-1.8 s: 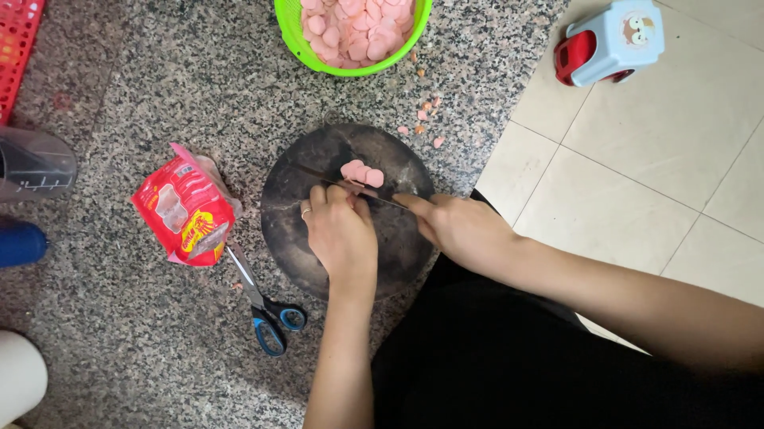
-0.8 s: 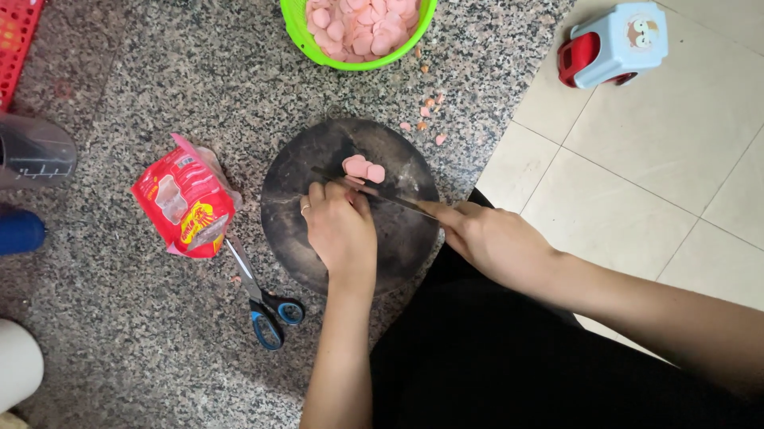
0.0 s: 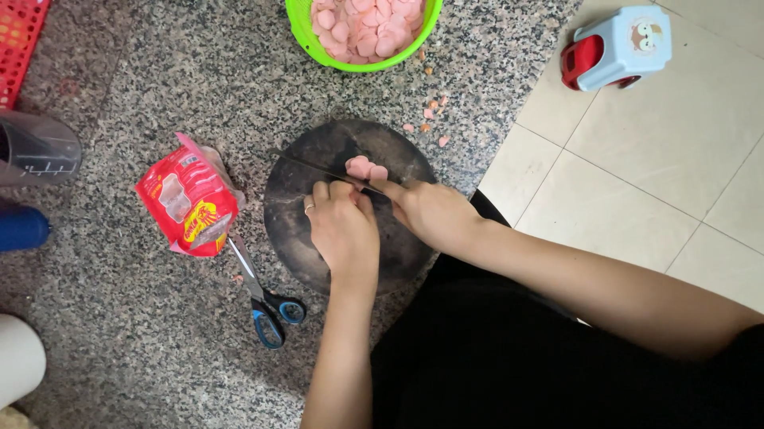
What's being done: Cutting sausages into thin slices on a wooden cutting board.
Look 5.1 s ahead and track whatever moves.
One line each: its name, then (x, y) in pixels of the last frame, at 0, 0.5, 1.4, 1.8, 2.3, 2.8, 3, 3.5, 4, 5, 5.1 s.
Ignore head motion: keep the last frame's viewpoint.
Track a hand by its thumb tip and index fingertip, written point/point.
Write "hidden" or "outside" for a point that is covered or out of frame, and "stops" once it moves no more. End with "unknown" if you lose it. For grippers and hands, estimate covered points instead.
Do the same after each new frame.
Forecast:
large kitchen knife: (359, 184) (392, 199) (362, 186) (362, 185) (391, 197) (354, 182) (355, 181) (382, 193) (365, 186) (382, 195) (375, 193)
right hand: (400, 208)/(382, 190) (451, 234)/(428, 208) (407, 210)/(389, 192) (411, 212)/(391, 192) (447, 228)/(421, 203) (396, 205)/(382, 188) (397, 203)/(379, 185) (439, 227)/(416, 204) (409, 209)/(391, 193) (435, 226)/(416, 205) (425, 220)/(408, 203)

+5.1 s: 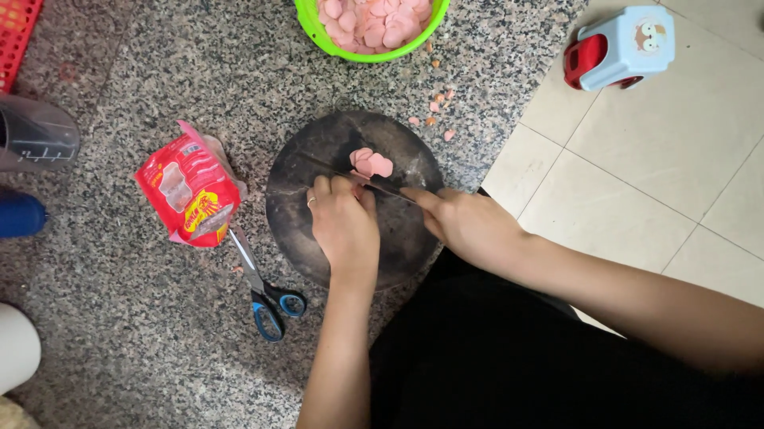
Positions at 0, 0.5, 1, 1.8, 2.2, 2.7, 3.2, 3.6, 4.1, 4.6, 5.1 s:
large kitchen knife: (381, 187) (357, 176) (384, 192) (367, 182) (384, 191) (376, 188) (355, 179) (384, 191) (379, 190) (361, 180) (388, 194)
right hand: (431, 215)/(414, 198) (395, 199)/(382, 182) (441, 224)/(420, 201) (405, 207)/(390, 189) (439, 225)/(420, 203) (431, 218)/(413, 197) (397, 202)/(382, 182) (442, 226)/(422, 203) (437, 221)/(418, 201) (399, 205)/(386, 186) (445, 229)/(422, 204)

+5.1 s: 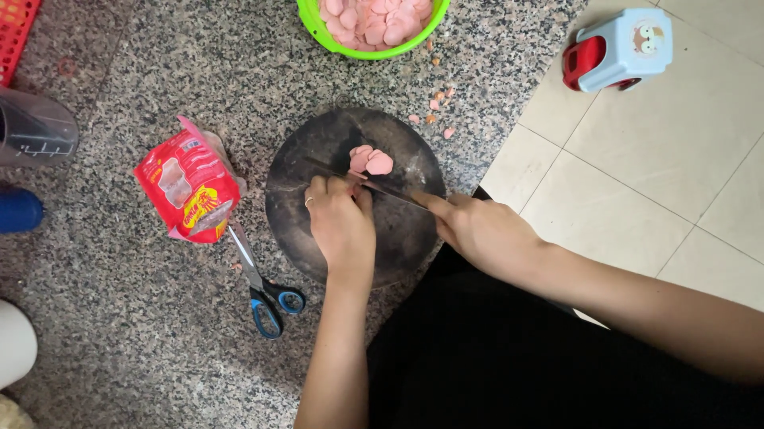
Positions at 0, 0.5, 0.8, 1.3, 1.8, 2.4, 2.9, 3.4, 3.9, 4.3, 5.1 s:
large kitchen knife: (387, 191) (357, 178) (365, 182) (385, 195) (357, 180) (382, 196) (364, 190) (369, 187) (380, 196) (357, 187) (389, 200)
right hand: (445, 224)/(421, 200) (400, 201)/(380, 181) (407, 207)/(390, 188) (439, 223)/(419, 203) (396, 201)/(383, 185) (438, 227)/(417, 206) (409, 212)/(391, 195) (413, 213)/(398, 195) (433, 226)/(417, 206) (396, 210)/(379, 189) (442, 229)/(421, 208)

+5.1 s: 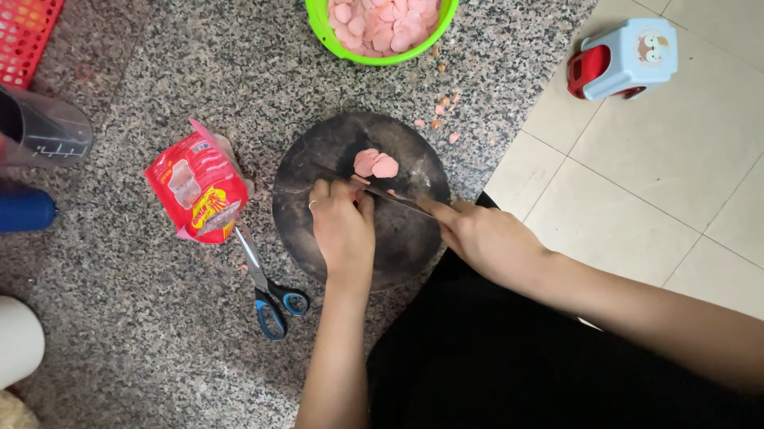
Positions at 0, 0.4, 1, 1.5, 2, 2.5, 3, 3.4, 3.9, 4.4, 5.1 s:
large kitchen knife: (395, 199) (377, 192) (383, 189) (389, 198) (359, 188) (381, 199) (370, 194) (363, 189) (382, 200) (376, 194) (367, 191)
right hand: (448, 228)/(427, 208) (426, 220)/(408, 199) (428, 218)/(411, 200) (443, 229)/(424, 208) (399, 209)/(383, 192) (432, 227)/(414, 207) (413, 217)/(394, 198) (402, 214)/(384, 194) (434, 231)/(416, 211) (424, 223)/(406, 203) (403, 218)/(391, 200)

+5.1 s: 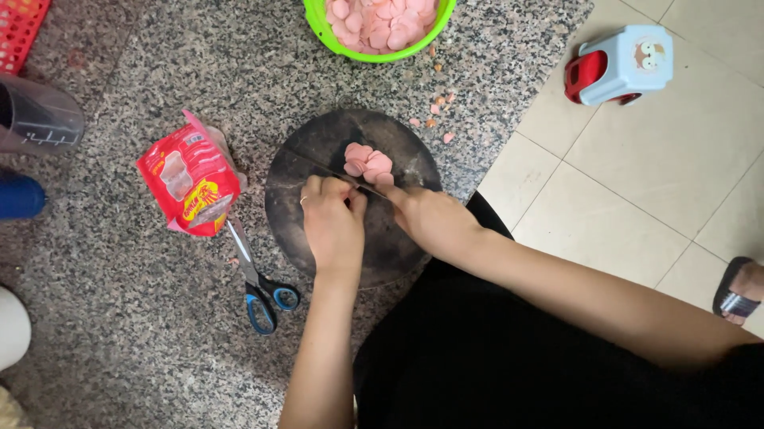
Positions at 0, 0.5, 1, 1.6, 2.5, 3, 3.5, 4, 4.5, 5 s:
large kitchen knife: (363, 186) (380, 196) (341, 182) (375, 193) (349, 186) (380, 143) (390, 136) (382, 135) (389, 143) (538, 61)
bunch of pink sausage slices: (369, 163) (369, 163) (369, 163) (369, 163) (369, 163) (369, 163) (368, 173) (367, 178) (357, 149) (349, 6)
pink sausage piece: (352, 193) (343, 192) (344, 195) (342, 193) (341, 199) hidden hidden hidden (326, 215) (326, 215)
left hand: (354, 198)/(350, 203) (355, 199)/(345, 202) (352, 200)/(347, 204) (353, 200)/(347, 202) (349, 199)/(343, 202) (356, 194)/(345, 185) (378, 192)/(369, 151) (377, 194)/(372, 175) (376, 166)/(367, 150) (359, 24)/(346, 1)
right hand: (400, 213)/(388, 195) (429, 228)/(413, 207) (385, 210)/(375, 195) (433, 230)/(419, 212) (385, 211)/(380, 201) (410, 182)/(422, 173) (418, 169)/(434, 155) (409, 171)/(429, 150) (410, 175)/(432, 155) (547, 78)/(543, 86)

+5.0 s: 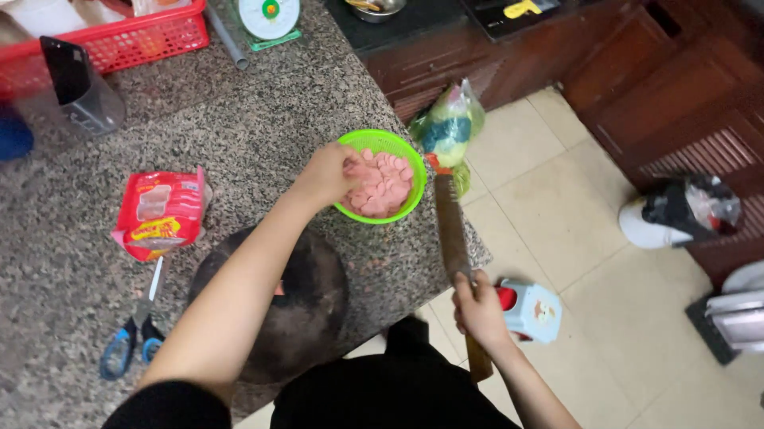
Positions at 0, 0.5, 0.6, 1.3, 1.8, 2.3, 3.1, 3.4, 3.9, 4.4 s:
large kitchen knife: (458, 265) (511, 212) (506, 199) (357, 242) (330, 243) (327, 266) (265, 302) (188, 256) (261, 299) (245, 280)
black and blue scissors: (141, 315) (141, 315) (141, 315) (141, 315) (141, 315) (148, 328) (89, 382) (132, 381) (77, 411) (117, 383)
left hand: (361, 185)/(360, 169) (333, 133)/(341, 128) (307, 146)/(312, 141) outside (213, 346)/(124, 356) (212, 342)/(148, 325) (158, 379)/(141, 366) (200, 375)/(169, 361) (167, 389)/(139, 378) (193, 364)/(166, 355)
right hand: (459, 277)/(457, 282) (513, 223)/(516, 233) (508, 210)/(515, 221) (374, 252)/(381, 255) (343, 259)/(354, 260) (337, 292)/(339, 295) (301, 314)/(282, 290) (223, 268)/(210, 246) (287, 301)/(272, 283) (274, 288)/(260, 270)

